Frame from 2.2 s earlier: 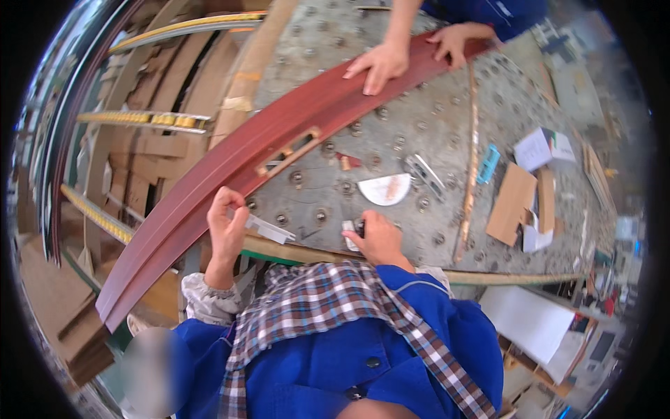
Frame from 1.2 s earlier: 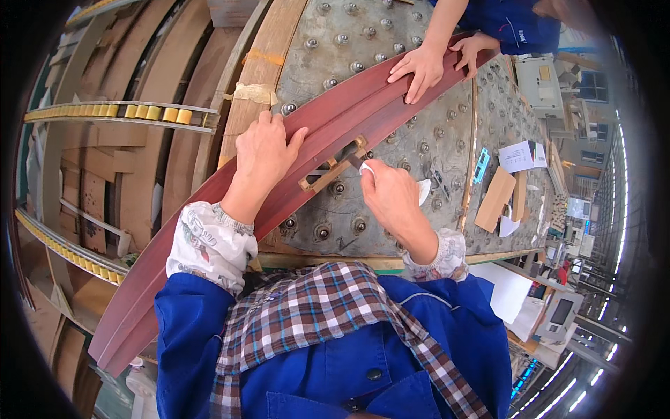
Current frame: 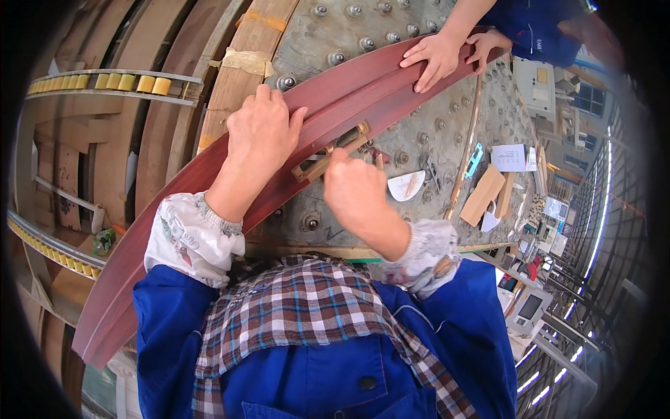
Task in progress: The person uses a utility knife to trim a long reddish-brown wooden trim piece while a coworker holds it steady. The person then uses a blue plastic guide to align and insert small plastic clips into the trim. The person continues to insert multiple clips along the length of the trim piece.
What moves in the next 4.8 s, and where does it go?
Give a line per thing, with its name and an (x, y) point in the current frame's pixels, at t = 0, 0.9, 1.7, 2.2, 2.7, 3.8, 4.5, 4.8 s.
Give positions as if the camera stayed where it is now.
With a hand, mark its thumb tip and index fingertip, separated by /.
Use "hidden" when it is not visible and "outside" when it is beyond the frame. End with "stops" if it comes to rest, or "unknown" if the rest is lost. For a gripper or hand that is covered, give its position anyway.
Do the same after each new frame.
white-handled utility knife: (331, 153) (350, 154) (354, 150) (351, 153) (340, 152) (349, 155) (338, 152) (341, 154)
left hand: (302, 110)/(276, 106) (303, 108)/(276, 106) (304, 111)/(277, 107) (303, 110)/(275, 107) (302, 111)/(274, 106) (283, 115)/(261, 97) (292, 116)/(272, 98) (293, 116)/(271, 98)
right hand: (337, 170)/(339, 168) (353, 157)/(358, 160) (360, 159)/(369, 160) (352, 155)/(356, 160) (346, 165)/(353, 162) (356, 175)/(358, 152) (345, 175)/(346, 166) (352, 180)/(351, 166)

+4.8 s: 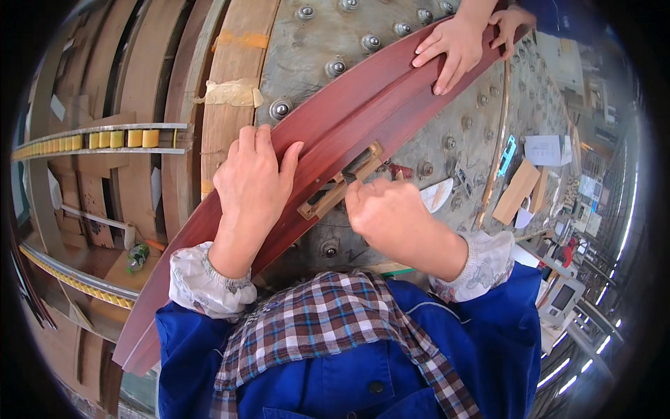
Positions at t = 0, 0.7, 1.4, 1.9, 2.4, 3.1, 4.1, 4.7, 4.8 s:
white-handled utility knife: (352, 182) (351, 177) (350, 178) (350, 176) (349, 177) (368, 169) (344, 173) (360, 173) (363, 166)
left hand: (294, 145)/(267, 128) (299, 142)/(270, 130) (302, 141)/(272, 132) (300, 139)/(271, 133) (301, 139)/(271, 135) (303, 136)/(275, 135) stops
right hand: (366, 211)/(364, 196) (365, 198)/(368, 195) (359, 200)/(368, 198) (355, 194)/(362, 191) (353, 185)/(361, 184) (349, 173)/(354, 173) (343, 174)/(350, 174) (345, 172)/(356, 175) (347, 166)/(360, 173)

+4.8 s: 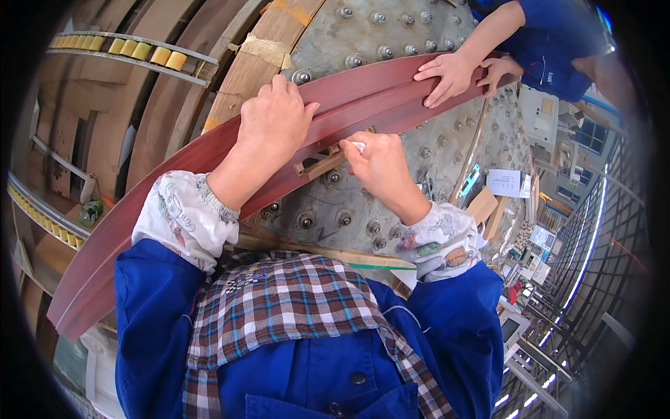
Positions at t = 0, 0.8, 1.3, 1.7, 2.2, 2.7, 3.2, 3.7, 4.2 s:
white-handled utility knife: (357, 146) hidden hidden (372, 152) (355, 156) (345, 149) (341, 150) (353, 155) (339, 152)
left hand: (314, 105)/(288, 99) (324, 96)/(307, 94) (311, 99)/(284, 98) (309, 95)/(276, 87) (310, 99)/(278, 95) (311, 100)/(281, 100) stops
right hand: (344, 142)/(351, 152) (349, 131)/(356, 134) (347, 119)/(353, 122) (366, 154)/(363, 137) (356, 166)/(359, 148) (352, 171)/(353, 151) (344, 177)/(347, 154) (356, 167)/(355, 149) (344, 174)/(346, 154)

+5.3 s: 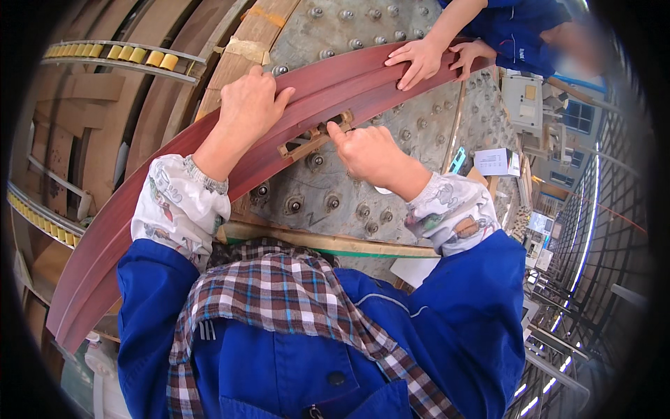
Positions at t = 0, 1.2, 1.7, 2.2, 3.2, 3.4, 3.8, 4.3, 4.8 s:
right hand: (345, 148)/(334, 128) (343, 169)/(327, 137) (339, 149)/(335, 134) (333, 145)/(330, 143) (335, 149)/(333, 134) (335, 144)/(331, 131) (328, 146)/(326, 134) (331, 142)/(328, 135) (326, 139)/(325, 140)

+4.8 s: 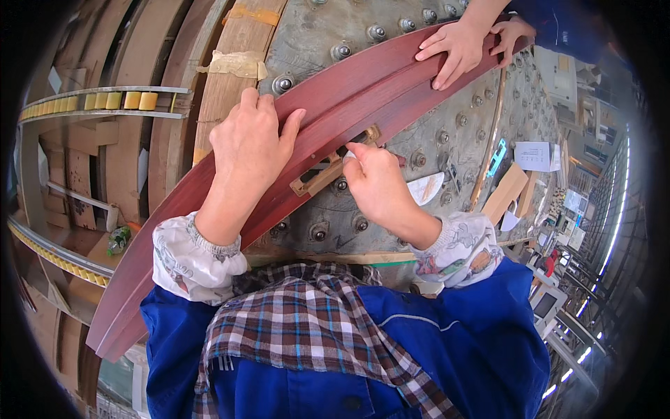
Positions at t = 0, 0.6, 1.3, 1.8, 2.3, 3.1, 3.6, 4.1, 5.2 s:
white-handled utility knife: (349, 155) (346, 153) (349, 155) (349, 148) (376, 143) (413, 172) (348, 158) stops
right hand: (348, 161)/(348, 158) (353, 170)/(353, 152) (346, 169)/(353, 163) (361, 161)/(353, 145) (361, 151)/(373, 140) (400, 183)/(426, 181) (361, 163)/(368, 163) (360, 165)/(367, 166) (355, 163)/(367, 161)

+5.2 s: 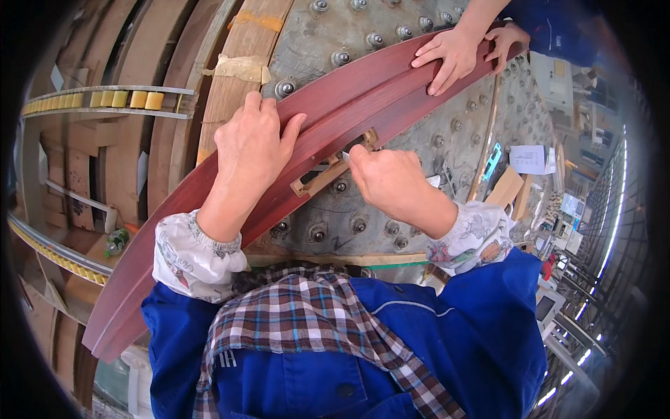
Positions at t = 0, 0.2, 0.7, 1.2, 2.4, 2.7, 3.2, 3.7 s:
white-handled utility knife: (345, 156) (343, 157) (339, 155) (388, 193) (390, 167) stops
left hand: (298, 117)/(271, 106) (297, 117)/(267, 116) (299, 117)/(269, 117) (333, 188)/(314, 169) (313, 183)/(306, 173) (311, 180)/(306, 168) (316, 178)/(307, 170) (317, 186)/(304, 168)
right hand: (353, 165)/(364, 163) (350, 164)/(361, 164) (348, 167)/(352, 160) (389, 199)/(396, 185) (363, 150)/(361, 137) (362, 153)/(360, 142) (359, 145)/(361, 131) (357, 154)/(356, 144)

